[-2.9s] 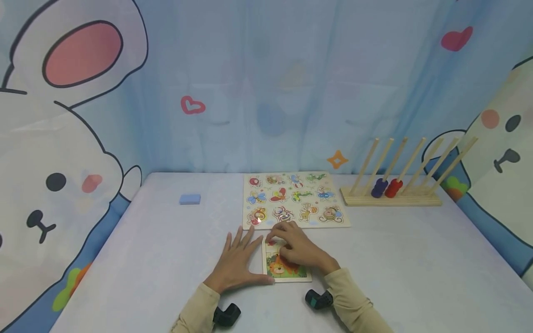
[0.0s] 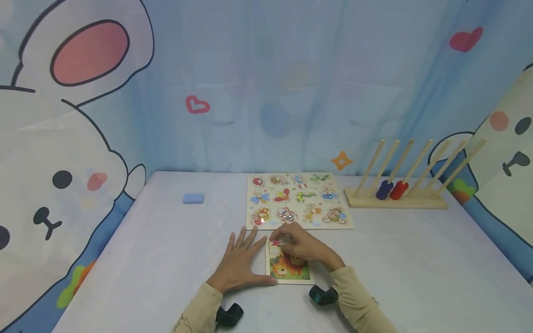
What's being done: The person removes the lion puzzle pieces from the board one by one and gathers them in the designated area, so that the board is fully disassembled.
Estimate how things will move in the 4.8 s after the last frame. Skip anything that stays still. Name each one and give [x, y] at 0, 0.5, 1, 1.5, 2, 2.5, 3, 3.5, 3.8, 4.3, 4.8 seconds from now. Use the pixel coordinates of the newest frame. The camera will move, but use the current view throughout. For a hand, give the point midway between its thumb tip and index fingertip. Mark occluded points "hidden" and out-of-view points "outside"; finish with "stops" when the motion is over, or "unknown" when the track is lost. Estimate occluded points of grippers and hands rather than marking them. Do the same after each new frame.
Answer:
jigsaw piece with red butterfly: [276, 244] [277, 244] [276, 245] [276, 244] [276, 245] [278, 242] [297, 238] [325, 242] [323, 246] stops
right hand: [291, 242] [290, 241] [290, 241] [290, 241] [291, 242] [293, 237] [312, 233] [338, 237] [337, 240] [335, 240] [332, 234]

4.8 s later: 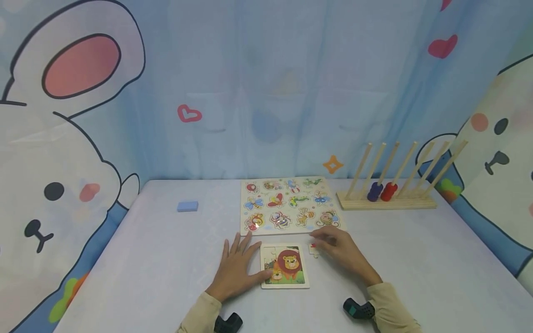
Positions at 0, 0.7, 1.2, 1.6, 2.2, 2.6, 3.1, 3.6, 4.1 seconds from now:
jigsaw piece with lion mane top: [282, 252] [282, 252] [282, 252] [282, 252] [283, 251] [282, 251] [284, 249] [296, 240] [323, 236]
right hand: [325, 237] [290, 250] [290, 251] [290, 252] [293, 249] [294, 250] [294, 247] [308, 237] [335, 234]

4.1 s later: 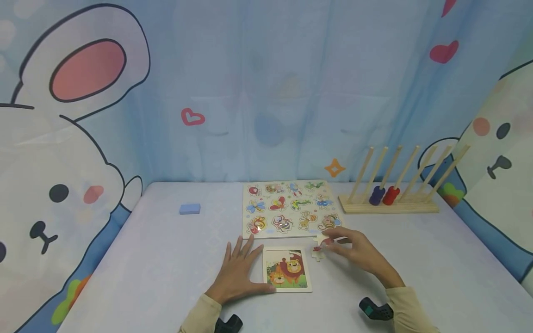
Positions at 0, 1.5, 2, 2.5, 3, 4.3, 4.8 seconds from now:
jigsaw piece with lion mane top: [325, 240] [337, 253] stops
right hand: [337, 238] [350, 247] [316, 246] [306, 257] [307, 258] [308, 252] [309, 251]

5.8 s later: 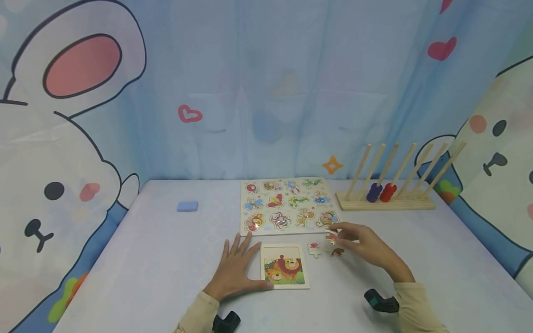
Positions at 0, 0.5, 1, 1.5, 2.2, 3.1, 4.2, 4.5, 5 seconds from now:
jigsaw piece with mane and leaves: [334, 237] [350, 244] [353, 251] stops
right hand: [344, 232] [360, 240] [364, 248] [366, 244] [338, 235] [289, 262] stops

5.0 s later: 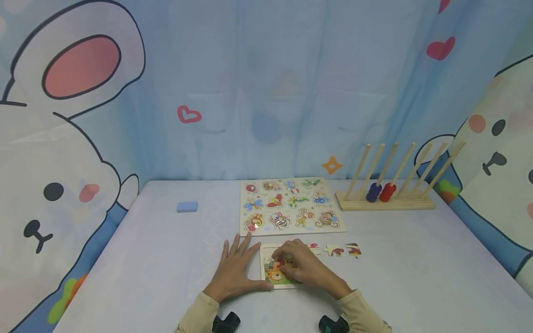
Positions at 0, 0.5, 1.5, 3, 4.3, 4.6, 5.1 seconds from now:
jigsaw piece with foliage and cub ear: [272, 265] [272, 264] [274, 261] [318, 265] [319, 265] [318, 267] hidden
right hand: [290, 261] [290, 259] [292, 254] [335, 260] [334, 259] [323, 251] [299, 253]

